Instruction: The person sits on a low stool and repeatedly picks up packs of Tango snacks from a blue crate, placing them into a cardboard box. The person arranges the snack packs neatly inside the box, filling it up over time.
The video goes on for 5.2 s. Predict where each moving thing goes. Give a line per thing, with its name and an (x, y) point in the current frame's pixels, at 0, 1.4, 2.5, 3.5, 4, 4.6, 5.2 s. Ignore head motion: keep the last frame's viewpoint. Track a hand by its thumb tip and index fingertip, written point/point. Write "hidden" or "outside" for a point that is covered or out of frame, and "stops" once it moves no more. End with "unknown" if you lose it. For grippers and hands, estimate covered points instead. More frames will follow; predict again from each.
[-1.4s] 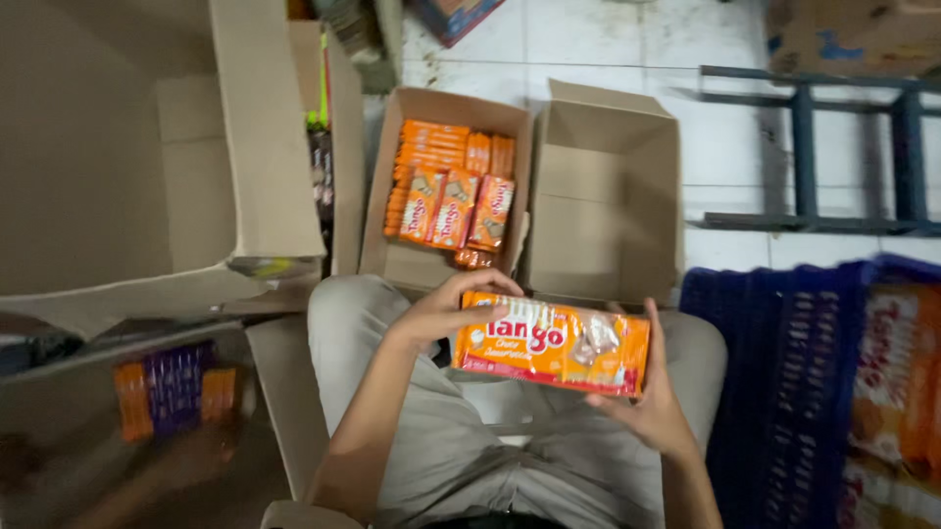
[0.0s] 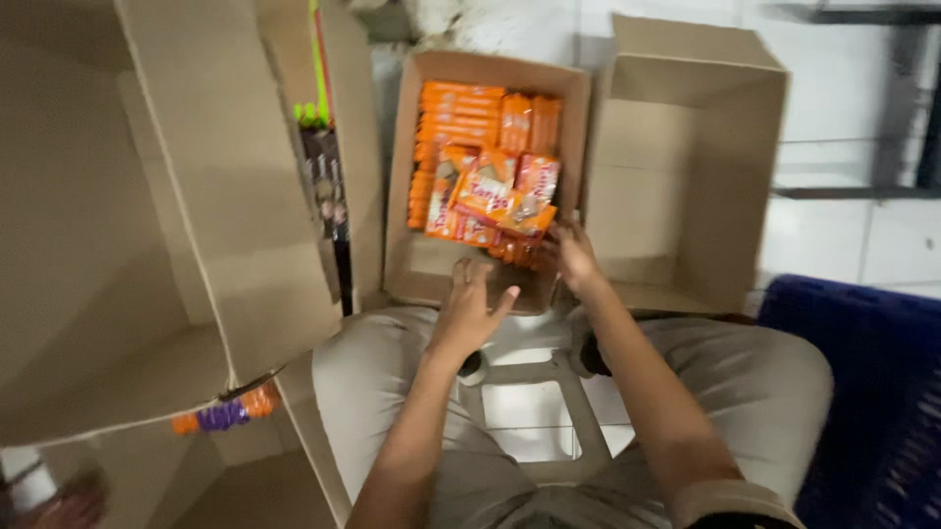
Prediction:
stack of orange Tango wafer packs: hidden outside outside (740, 523) (596, 425) (515, 247) (530, 163)
right hand: (553, 230)/(561, 223) outside unknown

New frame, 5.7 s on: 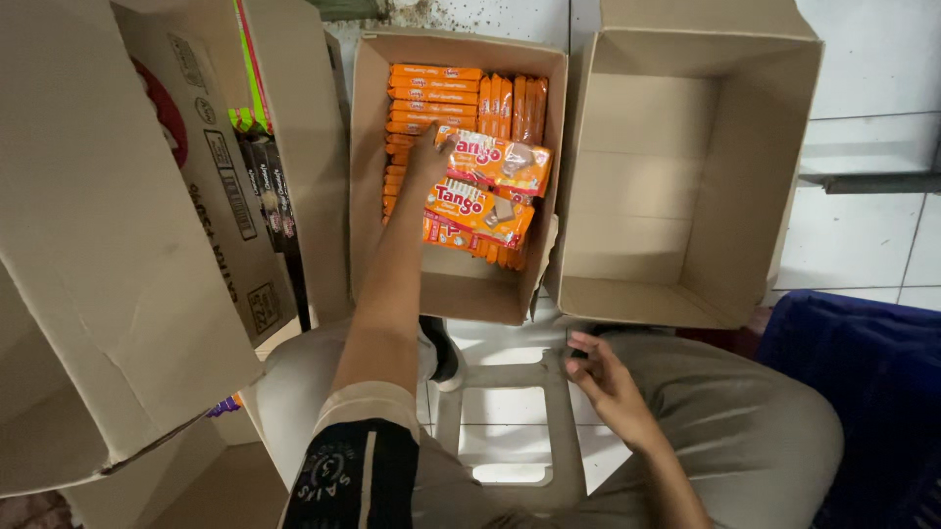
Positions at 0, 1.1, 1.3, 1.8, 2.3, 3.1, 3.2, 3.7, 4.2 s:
left hand: (459, 136)/(439, 124) (533, 297)/(538, 246) (606, 324)/(598, 268) unknown
right hand: (575, 374)/(573, 347) (787, 464)/(809, 429) (798, 495)/(823, 476) outside outside unknown

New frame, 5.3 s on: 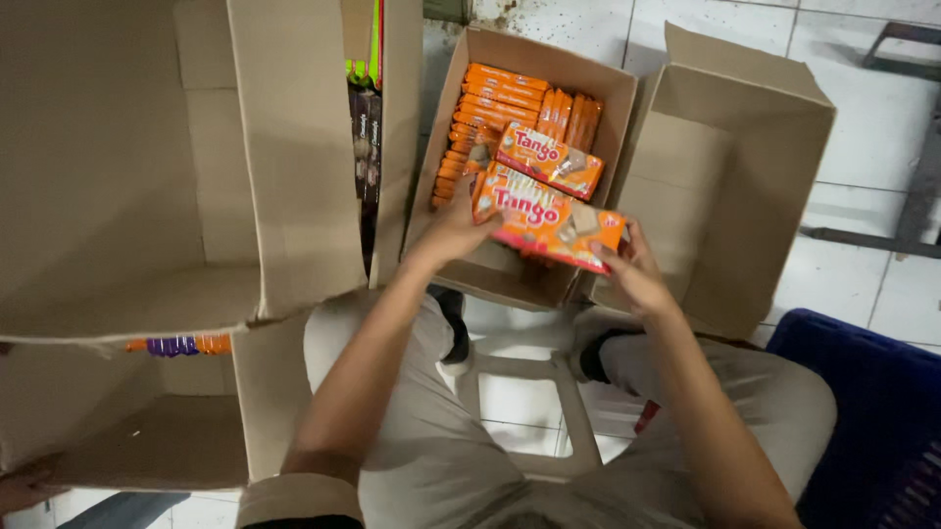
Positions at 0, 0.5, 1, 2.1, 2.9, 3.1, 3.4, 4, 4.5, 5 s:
stack of orange Tango wafer packs: (550, 220) (550, 185) (532, 184) (455, 242) (452, 240) (451, 245) (450, 246) (456, 240) stops
left hand: (516, 231)/(488, 190) (539, 261)/(514, 237) (549, 284)/(526, 266) (511, 298)/(513, 298) (499, 355)/(499, 313) (524, 331)/(498, 308) (539, 337)/(506, 312) (550, 343)/(519, 321) (543, 338)/(524, 316) (551, 341)/(519, 312)
right hand: (594, 253)/(610, 229) (580, 209)/(609, 184) (537, 211)/(564, 174) (482, 257)/(479, 236) (468, 252)/(470, 249) (468, 275)/(471, 250) (473, 257)/(468, 247) (462, 270)/(448, 263) (463, 259)/(449, 249) (467, 261)/(451, 247)

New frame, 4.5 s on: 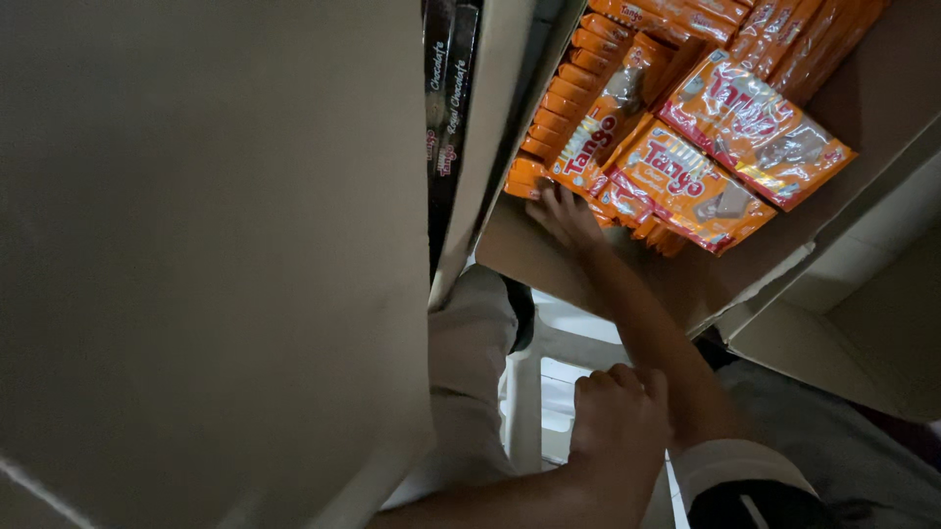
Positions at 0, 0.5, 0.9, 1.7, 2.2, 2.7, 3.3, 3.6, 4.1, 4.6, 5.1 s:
stack of orange Tango wafer packs: (756, 129) (756, 129) (756, 129) (723, 123) (766, 135) (649, 315) (596, 272) (592, 265) (589, 254) (597, 254) (597, 254)
stack of orange Tango wafer packs: (541, 184) (541, 185) (556, 202) stops
left hand: (657, 429)/(635, 386) (668, 436)/(629, 381) (626, 448)/(626, 405) (612, 443)/(629, 417) (649, 353)/(621, 334) (594, 257)/(559, 216) (570, 252)/(584, 241) (563, 245)/(575, 230) (561, 265)/(547, 227) (570, 265)/(545, 228) (568, 228)/(566, 229)
right hand: (547, 221)/(531, 206) (552, 222)/(534, 200) (585, 257)/(577, 239) (733, 174)/(805, 116) (761, 198)/(834, 149) (653, 355)/(685, 303) (606, 309)/(629, 261) (600, 295)/(614, 252) (621, 302)/(628, 264) (638, 277)/(649, 244) (638, 268)/(650, 241)

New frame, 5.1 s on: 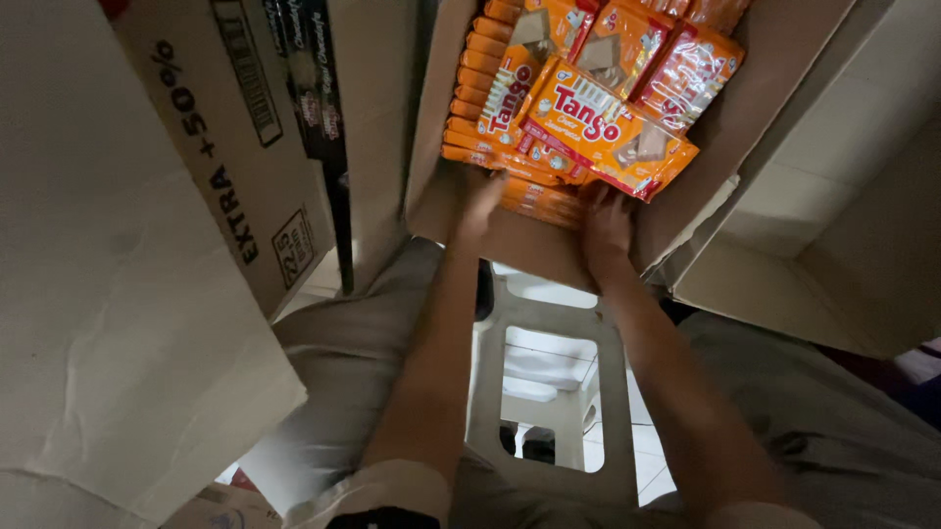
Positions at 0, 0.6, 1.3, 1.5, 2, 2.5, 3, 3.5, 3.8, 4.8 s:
stack of orange Tango wafer packs: (609, 129) (609, 129) (589, 122) (587, 148) (510, 209) (460, 216) (453, 205) (458, 195) (457, 185) (447, 198)
left hand: (507, 176)/(506, 178) (508, 163)/(496, 163) (460, 116)/(449, 116) (481, 119)/(474, 111) (498, 187)/(475, 139) (495, 233)/(499, 183) (477, 193)/(488, 185) (468, 200)/(476, 185) (481, 220)/(481, 164) (526, 145)/(482, 109)
right hand: (596, 217)/(605, 187) (580, 250)/(599, 204) (613, 204)/(657, 127) (619, 212)/(647, 160) (531, 289)/(567, 205) (529, 256)/(548, 208) (523, 246)/(537, 212) (538, 240)/(550, 211) (545, 239)/(553, 214) (559, 241)/(563, 226)

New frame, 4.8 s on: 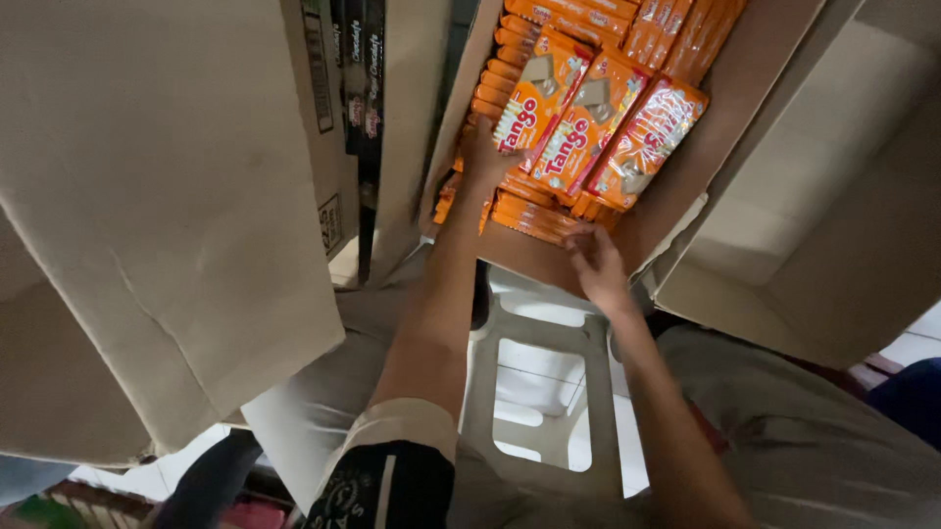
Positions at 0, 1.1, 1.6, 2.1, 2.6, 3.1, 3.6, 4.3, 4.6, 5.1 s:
stack of orange Tango wafer packs: (538, 96) (570, 192) (572, 171) outside outside outside outside stops
stack of orange Tango wafer packs: (590, 122) (590, 122) (590, 122) (590, 122) (590, 122) (590, 122) (590, 122) (568, 146) (575, 157) (600, 170)
left hand: (542, 162)/(504, 130) (492, 221)/(516, 143) (525, 181)/(537, 98) (496, 114)/(484, 63) (496, 107)/(472, 52) (499, 106)/(480, 55) (511, 121)/(496, 78) (515, 158)/(502, 132) (511, 160)/(496, 141) (550, 162)/(527, 100)
right hand: (567, 249)/(570, 237) (601, 219)/(674, 137) (591, 238)/(601, 175) (652, 38)/outside outside outside (592, 131)/(642, 66) (578, 155)/(610, 88) (588, 176)/(634, 120) (675, 182)/(679, 148)

